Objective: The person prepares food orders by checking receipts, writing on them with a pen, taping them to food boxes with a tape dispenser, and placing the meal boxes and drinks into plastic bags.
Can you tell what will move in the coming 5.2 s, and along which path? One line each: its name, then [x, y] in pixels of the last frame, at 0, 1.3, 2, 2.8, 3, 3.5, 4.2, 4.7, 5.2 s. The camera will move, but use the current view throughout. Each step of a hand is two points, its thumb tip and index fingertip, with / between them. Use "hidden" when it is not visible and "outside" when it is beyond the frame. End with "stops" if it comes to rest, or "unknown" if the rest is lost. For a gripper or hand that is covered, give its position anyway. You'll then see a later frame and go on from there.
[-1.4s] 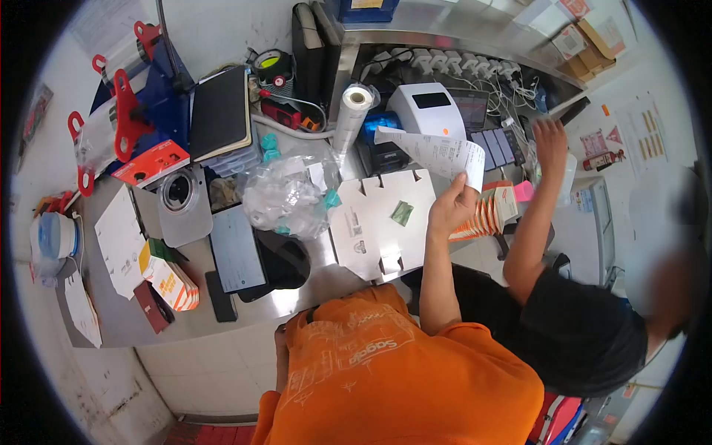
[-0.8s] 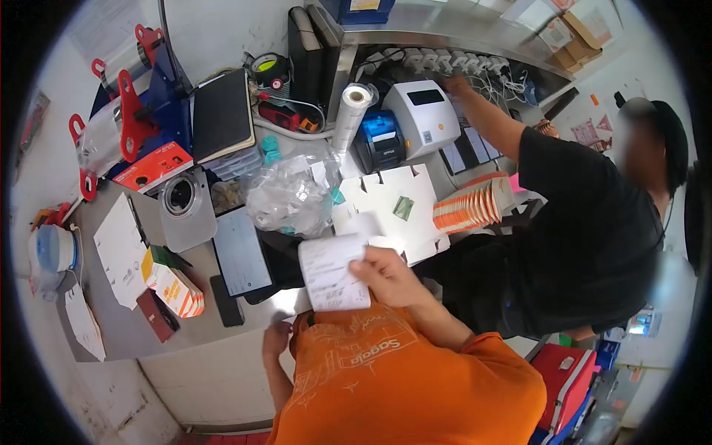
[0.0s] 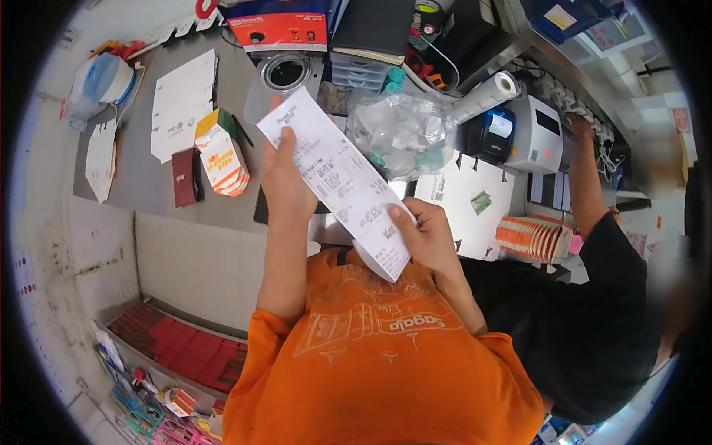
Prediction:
long white printed receipt: [334, 178] [357, 180] [339, 166] [234, 351] [229, 412] outside outside outside outside
torn white receipt section: hidden hidden [384, 242] [300, 386] [284, 427] outside outside outside outside
left hand: [292, 126]/[286, 99] [378, 182]/[371, 174] [355, 173]/[351, 165] [202, 389]/[204, 373] [215, 444]/[210, 434] outside outside stops
right hand: [390, 210]/[388, 221] [372, 210]/[380, 214] [376, 228]/[377, 223] [277, 376]/[279, 371] [264, 423]/[266, 418] outside outside outside outside

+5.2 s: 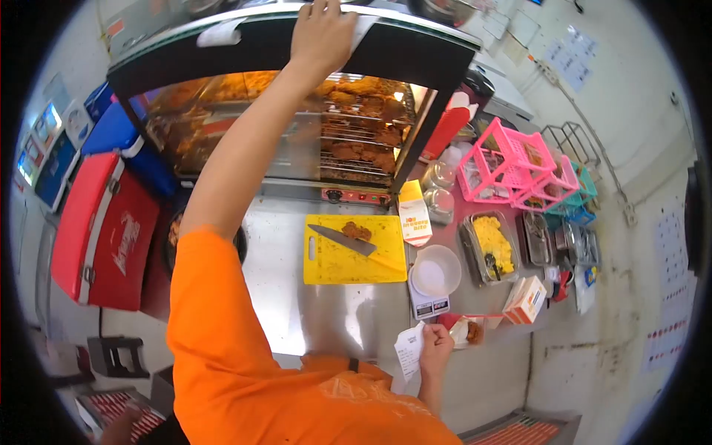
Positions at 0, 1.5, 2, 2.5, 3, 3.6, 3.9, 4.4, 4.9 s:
torn white receipt section: [408, 349] outside outside [446, 86] [421, 63] [401, 63] hidden hidden hidden
small white paper scrap: hidden hidden hidden hidden hidden [291, 285] [277, 428] outside hidden
left hand: [353, 32]/[354, 19] outside outside [288, 416]/[284, 413] [199, 120]/[186, 126] [277, 293]/[274, 284] [279, 427]/[273, 422] outside unknown
right hand: [426, 325]/[423, 329] outside outside [451, 33]/[457, 38] [438, 33]/[435, 30] [435, 39]/[430, 20] [328, 117]/[320, 104] outside outside

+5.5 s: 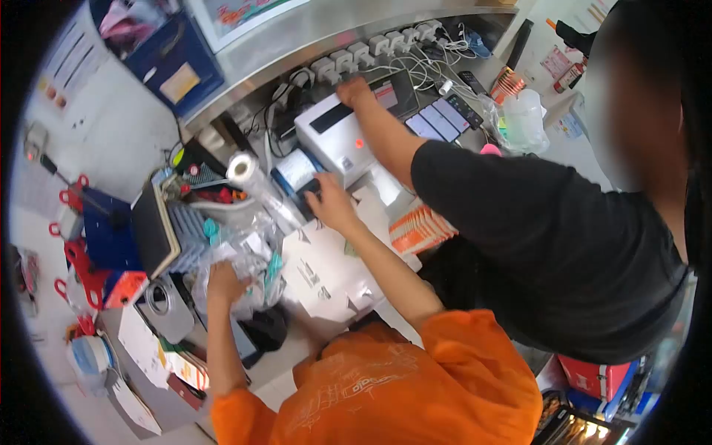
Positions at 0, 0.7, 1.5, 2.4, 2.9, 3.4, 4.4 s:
short white printer slip: [297, 170] [304, 224] hidden hidden hidden hidden hidden
left hand: [249, 278]/[228, 265] [303, 219]/[305, 204] [241, 263]/[231, 253] outside outside outside outside
right hand: [310, 197]/[319, 177] [299, 225]/[295, 221] [363, 371]/[367, 359] outside outside outside outside

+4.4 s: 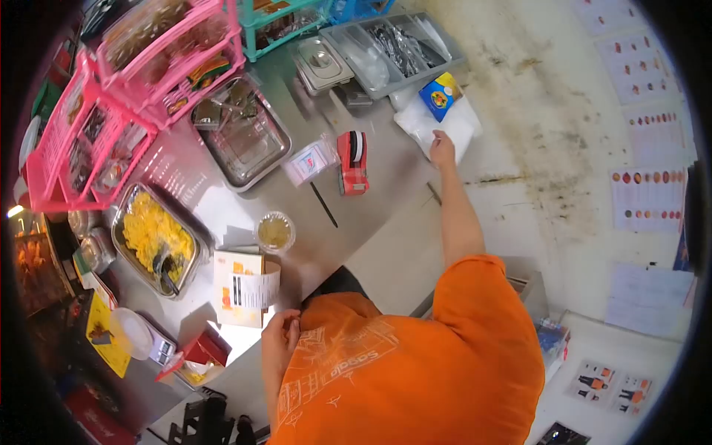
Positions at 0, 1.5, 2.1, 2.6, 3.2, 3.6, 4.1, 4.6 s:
clear plastic carrier bag: [436, 131] [407, 340] [378, 392] [382, 370] [367, 403] [383, 412] [399, 365] [450, 319]
left hand: [294, 322]/[293, 316] [394, 411]/[382, 392] [385, 381]/[381, 379] [340, 368]/[352, 374] [373, 422]/[370, 425] [398, 425]/[395, 433] [404, 393]/[398, 386] [412, 378]/[417, 366]
right hand: [430, 138]/[434, 135] [449, 211]/[448, 209] [388, 383]/[389, 375] [417, 362]/[423, 361] [399, 345]/[401, 343] [434, 366]/[438, 363] [436, 325]/[434, 322] [492, 214]/[481, 226]

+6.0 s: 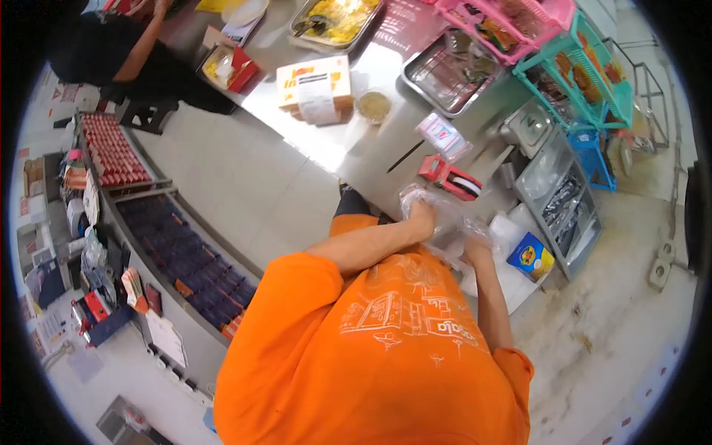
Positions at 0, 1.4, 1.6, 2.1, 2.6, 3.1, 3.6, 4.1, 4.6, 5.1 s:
clear plastic carrier bag: [447, 226] [520, 225] [497, 232] [468, 231] stops
bunch of thin clear plastic gloves: [542, 175] [542, 175] [542, 175] [551, 171] [560, 186] [555, 179] [549, 175] [540, 170] stops
left hand: [424, 225]/[427, 208] [534, 195]/[529, 196] [491, 217]/[489, 214] [475, 226]/[476, 208] [563, 191]/[556, 184] [548, 170]/[548, 164] [586, 206]/[584, 199] [592, 203]/[590, 195] [546, 202]/[542, 200] [537, 211]/[537, 204]
right hand: [457, 254]/[464, 220] [544, 219]/[536, 224] [545, 195]/[545, 195] [563, 182]/[561, 185] [594, 195]/[585, 198] [603, 214]/[598, 210] [601, 209]/[595, 210] [598, 204]/[592, 204] [615, 235]/[607, 233] [549, 260]/[549, 256]

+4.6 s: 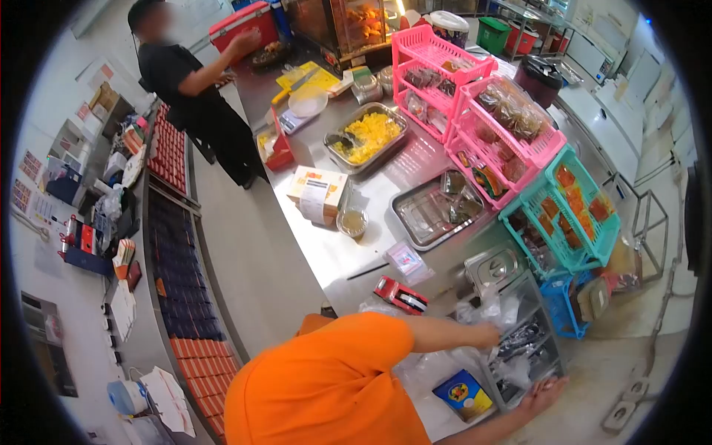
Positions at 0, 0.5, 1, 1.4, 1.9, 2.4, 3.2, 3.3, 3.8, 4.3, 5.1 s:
white and orange meal box with taped receipt: [317, 190] [317, 190] [317, 190] [317, 190] [309, 184] [338, 310] [399, 353] [399, 353] [416, 329] [398, 357] [397, 356]
left hand: [492, 344]/[489, 341] [463, 345]/[465, 338] [378, 345]/[386, 335] [289, 179]/[288, 185] [287, 177]/[294, 182] [315, 291]/[320, 289] [386, 342]/[380, 323] [387, 343]/[383, 323] [396, 322]/[393, 311] [383, 353]/[388, 331] [374, 325]/[372, 321]
right hand: [559, 380]/[550, 378] [460, 392]/[463, 389] [386, 345]/[397, 336] [332, 192]/[349, 191] [306, 174]/[316, 178] [341, 329]/[373, 313] [396, 373]/[424, 373] [398, 369]/[420, 369] [410, 380]/[405, 368] [419, 366]/[430, 360] [515, 383]/[514, 385]

